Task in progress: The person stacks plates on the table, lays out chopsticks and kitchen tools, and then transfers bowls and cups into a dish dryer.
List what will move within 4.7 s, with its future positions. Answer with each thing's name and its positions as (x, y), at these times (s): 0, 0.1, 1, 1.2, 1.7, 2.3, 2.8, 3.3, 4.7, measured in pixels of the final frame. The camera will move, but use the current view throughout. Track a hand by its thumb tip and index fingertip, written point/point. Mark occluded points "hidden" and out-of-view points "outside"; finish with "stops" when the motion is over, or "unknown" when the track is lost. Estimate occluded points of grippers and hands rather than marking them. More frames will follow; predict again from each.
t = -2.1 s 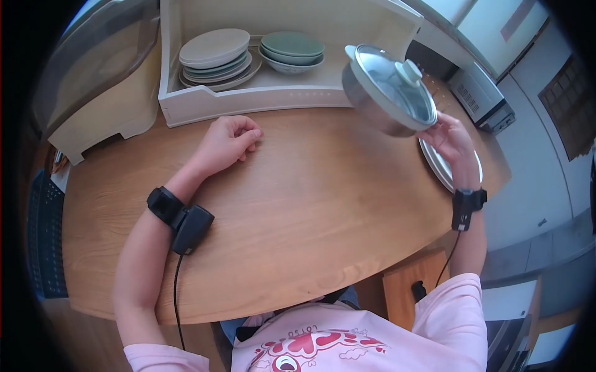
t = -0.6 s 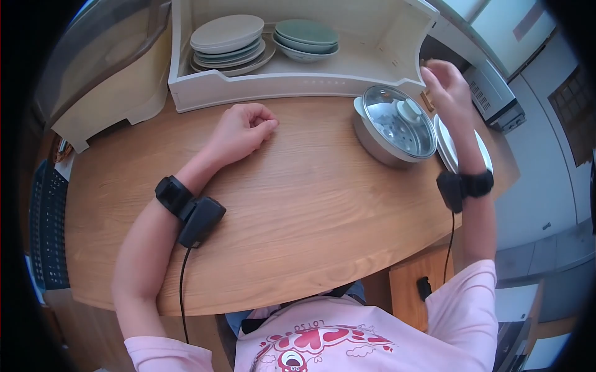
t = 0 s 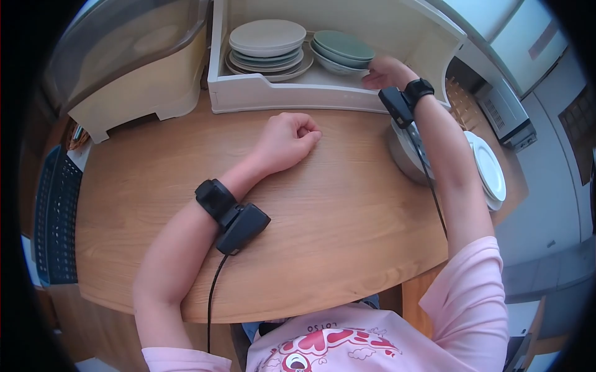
steel pot with glass lid: (408, 151) (408, 151) (408, 151) (408, 151) (408, 151) (408, 151) (408, 151) (421, 134) (430, 136)
stack of teal bowls: (342, 51) (341, 52) (363, 44) (384, 69) (394, 198) (415, 207) (431, 209) (448, 211) (480, 212)
left hand: (317, 133)/(315, 135) (318, 133)/(315, 135) (318, 127)/(317, 129) (318, 129)/(317, 130) (321, 130)/(319, 133) (357, 176)/(346, 131) unknown
right hand: (368, 60)/(365, 66) (365, 66)/(362, 68) (395, 62)/(385, 65) (418, 84)/(404, 91) (421, 195)/(406, 199) (438, 209)/(422, 207) (468, 169)/(452, 171) (453, 138)/(442, 141) (502, 208)/(485, 191)

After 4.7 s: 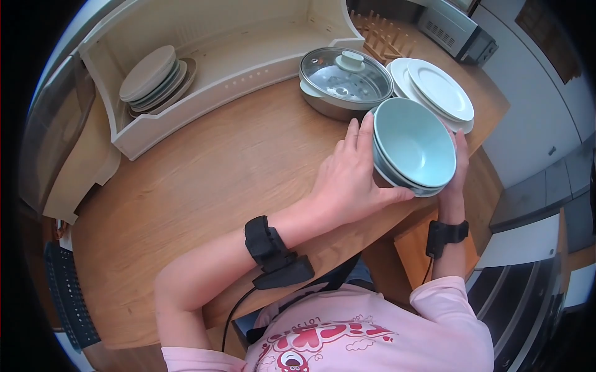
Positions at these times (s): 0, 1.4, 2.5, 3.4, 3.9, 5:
stack of teal bowls: (413, 147) (371, 153) stops
stack of shallow white bowls: (148, 73) (148, 73) (158, 45) (253, 127) (255, 122) (238, 136)
left hand: (405, 191)/(367, 112) (155, 146)/(145, 139) (153, 148)/(146, 140) (156, 149)/(149, 141) stops
right hand: (462, 129)/(434, 116) (166, 70)/(189, 56) (180, 36)/(185, 45) (288, 125)/(293, 125) (288, 121)/(295, 126) (152, 85)/(170, 83)

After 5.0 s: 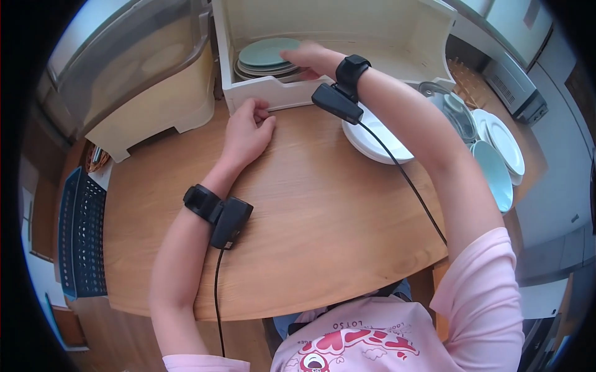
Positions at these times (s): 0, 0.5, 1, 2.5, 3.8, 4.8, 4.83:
stack of saucers with teal top: (267, 53) (263, 52) (260, 51) (370, 118) (428, 199) (416, 202) (416, 202)
right hand: (278, 55)/(291, 61) (277, 51)/(286, 58) (279, 46)/(275, 52) (417, 121)/(419, 126) (457, 211)/(447, 207) (450, 180)/(446, 183) (441, 162)/(438, 165)

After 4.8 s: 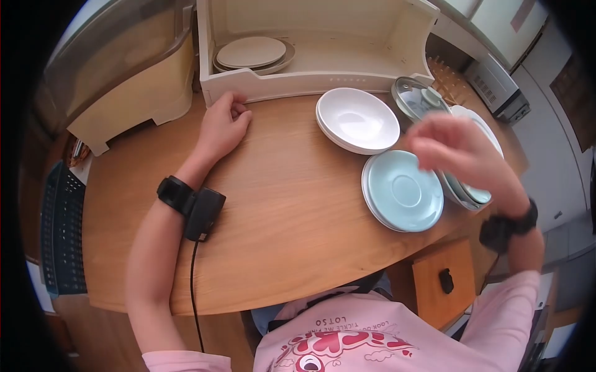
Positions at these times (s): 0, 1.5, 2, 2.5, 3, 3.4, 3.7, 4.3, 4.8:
plain white plate: (250, 52) (243, 53) (245, 49) (256, 29) (388, 116) (422, 187) (418, 186) (406, 183) (405, 184)
right hand: (414, 146)/(411, 151) (270, 50)/(268, 52) (269, 47)/(268, 48) (286, 32)/(286, 30) (390, 68)/(379, 70) (420, 143)/(410, 146) (414, 145)/(406, 149) (405, 141)/(397, 146) (410, 145)/(408, 148)

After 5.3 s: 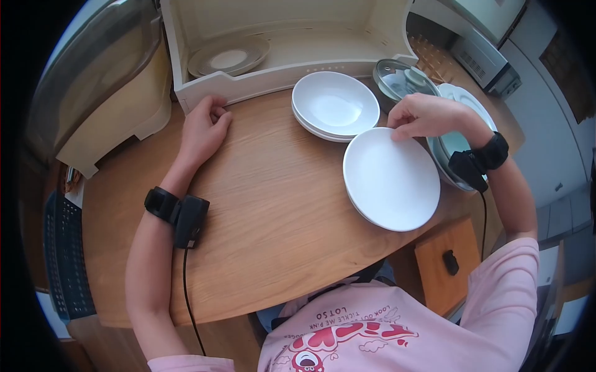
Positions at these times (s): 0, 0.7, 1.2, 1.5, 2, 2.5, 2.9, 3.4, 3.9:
plate with striped rim: (228, 59) (228, 59) (231, 38) (282, 1) (340, 79) (336, 96) stops
large beige plate: (229, 60) (229, 60) (227, 42) (280, 7) (338, 79) (339, 95) (341, 116) stops
right hand: (395, 134)/(396, 135) (253, 55)/(269, 58) (266, 38)/(262, 43) (318, 8)/(318, 13) (385, 68)/(384, 78) (383, 85)/(385, 93) (385, 83)/(392, 85) (351, 76)/(365, 75) (274, 115)/(287, 99)

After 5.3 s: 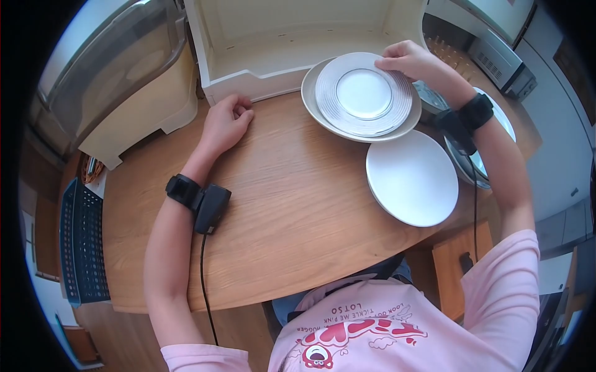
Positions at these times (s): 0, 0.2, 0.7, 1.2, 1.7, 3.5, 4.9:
plate with striped rim: (363, 93) (379, 80) (446, 183) (429, 176) (419, 177) stops
right hand: (375, 66)/(381, 65) (399, 51)/(399, 59) (446, 132)/(450, 140) (438, 136)/(442, 146) (433, 140)/(441, 148) (425, 148)/(439, 143) (295, 121)/(309, 102)

